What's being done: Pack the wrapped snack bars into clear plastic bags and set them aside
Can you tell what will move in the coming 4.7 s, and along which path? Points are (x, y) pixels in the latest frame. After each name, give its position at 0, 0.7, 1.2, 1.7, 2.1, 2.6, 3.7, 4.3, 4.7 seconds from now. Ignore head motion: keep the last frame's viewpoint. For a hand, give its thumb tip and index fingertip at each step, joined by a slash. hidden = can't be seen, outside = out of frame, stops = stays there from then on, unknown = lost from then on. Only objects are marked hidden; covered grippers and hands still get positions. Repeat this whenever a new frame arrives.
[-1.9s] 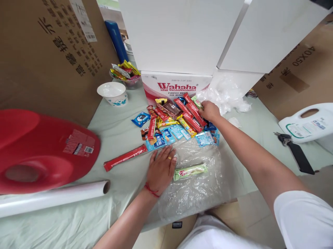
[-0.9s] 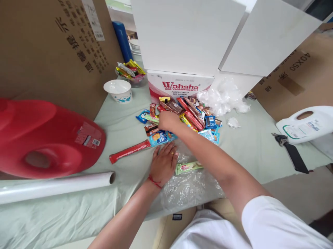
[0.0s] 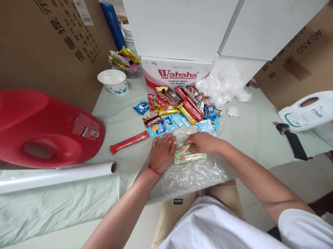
green and red snack bar: (190, 158) (186, 161) (188, 161) (191, 160) (191, 160) (182, 160) (193, 158) (188, 159) (193, 158)
clear plastic wrap: (193, 168) (193, 168) (193, 168) (192, 163) (193, 162) (189, 167) (194, 156) (191, 153) (197, 156)
left hand: (175, 141)/(177, 138) (173, 140)/(177, 138) (172, 140)/(175, 135) (166, 141)/(166, 130) (166, 141)/(158, 127) (165, 137)/(166, 138) (164, 138)/(166, 137) (167, 150)/(169, 151) (173, 159)/(173, 161)
right hand: (189, 151)/(186, 147) (189, 161)/(184, 145) (191, 147)/(187, 138) (187, 132)/(184, 131) (184, 134)/(181, 126) (181, 159)/(177, 147) (189, 140)/(187, 121) (190, 168)/(186, 143) (192, 173)/(187, 176)

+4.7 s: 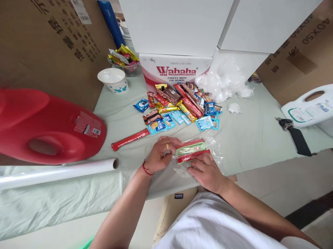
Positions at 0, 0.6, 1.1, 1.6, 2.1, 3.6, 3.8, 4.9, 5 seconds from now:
green and red snack bar: (193, 155) (196, 152) (196, 153) (196, 151) (194, 150) (186, 155) (185, 154) (189, 151) (189, 151)
left hand: (172, 156)/(172, 157) (176, 164)/(173, 166) (189, 163)/(189, 154) (185, 157)/(185, 158) (188, 166)/(193, 161) (180, 155)/(166, 141) (176, 154)/(169, 144) (183, 165)/(184, 158) (182, 165)/(184, 163)
right hand: (191, 169)/(187, 172) (191, 176)/(185, 173) (187, 179)/(184, 179) (199, 159)/(196, 162) (205, 158)/(201, 159) (188, 161)/(183, 148) (188, 161)/(182, 149) (195, 157)/(189, 156) (195, 157)/(190, 157)

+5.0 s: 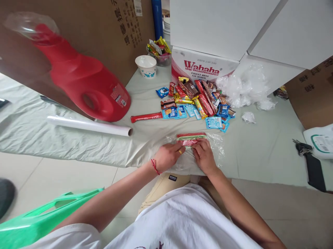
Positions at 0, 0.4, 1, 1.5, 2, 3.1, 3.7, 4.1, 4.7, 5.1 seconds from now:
green and red snack bar: (191, 142) (192, 142) (191, 143) (187, 144) (186, 144) (191, 142) (186, 141) (199, 137) (195, 141) (194, 141)
clear plastic wrap: (195, 146) (194, 145) (193, 144) (188, 141) (186, 141) (195, 139) (192, 138) (198, 135) (196, 138) (192, 137)
left hand: (181, 151)/(184, 150) (184, 156)/(188, 155) (174, 153)/(192, 144) (176, 147)/(173, 149) (170, 136)/(166, 126) (174, 136)/(173, 140) (170, 141)/(170, 145) (181, 135)/(184, 137) (190, 147)/(186, 135) (187, 146)/(187, 137)
right hand: (195, 148)/(190, 147) (195, 159)/(193, 149) (197, 144)/(192, 141) (191, 136)/(189, 136) (191, 136)/(189, 136) (219, 127)/(218, 126) (184, 145)/(179, 139) (184, 145)/(180, 140) (212, 136)/(216, 135) (203, 135)/(202, 137)

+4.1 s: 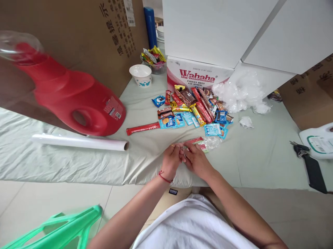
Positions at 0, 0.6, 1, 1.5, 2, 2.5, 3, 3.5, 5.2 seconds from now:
green and red snack bar: (194, 142) (193, 144) (191, 144) (191, 143) (191, 143) (195, 135) (205, 155) (202, 150) (274, 105)
green and red snack bar: (199, 147) (195, 151) (194, 150) (192, 148) (194, 148) (196, 141) (209, 160) (207, 153) (274, 109)
clear plastic wrap: (198, 145) (196, 147) (191, 147) (191, 145) (192, 145) (195, 138) (207, 156) (204, 151) (274, 107)
left hand: (181, 146)/(183, 148) (190, 157)/(185, 144) (187, 156)/(186, 146) (186, 161)/(190, 148) (188, 158)/(191, 150) (186, 147)/(186, 143) (201, 160)/(195, 162) (201, 154)/(197, 159) unknown
right hand: (184, 157)/(179, 151) (212, 145)/(215, 142) (203, 144)/(202, 147) (191, 160)/(186, 147) (197, 167)/(189, 159) (216, 154)/(211, 150) (217, 166)/(202, 135) (202, 150)/(196, 146) (281, 104)/(282, 106)

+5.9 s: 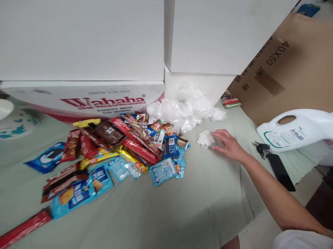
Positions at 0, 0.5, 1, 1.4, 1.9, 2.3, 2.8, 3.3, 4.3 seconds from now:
crumpled clear plastic wrap: (206, 139) (185, 181) (143, 242) (161, 228) (136, 227) (148, 208) (147, 207) (143, 210) (145, 209)
right hand: (215, 142)/(214, 136) (188, 190)/(194, 185) outside/(166, 247) (183, 214)/(188, 211) (191, 142)/(196, 137) (165, 216)/(164, 199) (144, 224)/(151, 219) (139, 234)/(146, 222) (162, 217)/(159, 213)

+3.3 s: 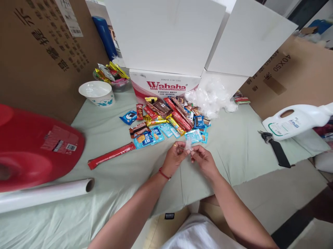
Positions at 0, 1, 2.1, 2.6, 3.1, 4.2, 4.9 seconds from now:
crumpled clear plastic wrap: (188, 147) (190, 146) (188, 151) (189, 152) (191, 157) (195, 179) (185, 182)
left hand: (191, 150)/(186, 146) (180, 146)/(176, 147) (188, 147)/(183, 148) (184, 143)/(180, 148) (177, 152)/(172, 151) (179, 161)/(182, 159) (177, 153)/(173, 154)
right hand: (191, 151)/(191, 152) (203, 147)/(200, 146) (194, 143)/(192, 145) (203, 147)/(201, 149) (218, 145)/(217, 150) (204, 148)/(205, 147) (200, 147)/(201, 148)

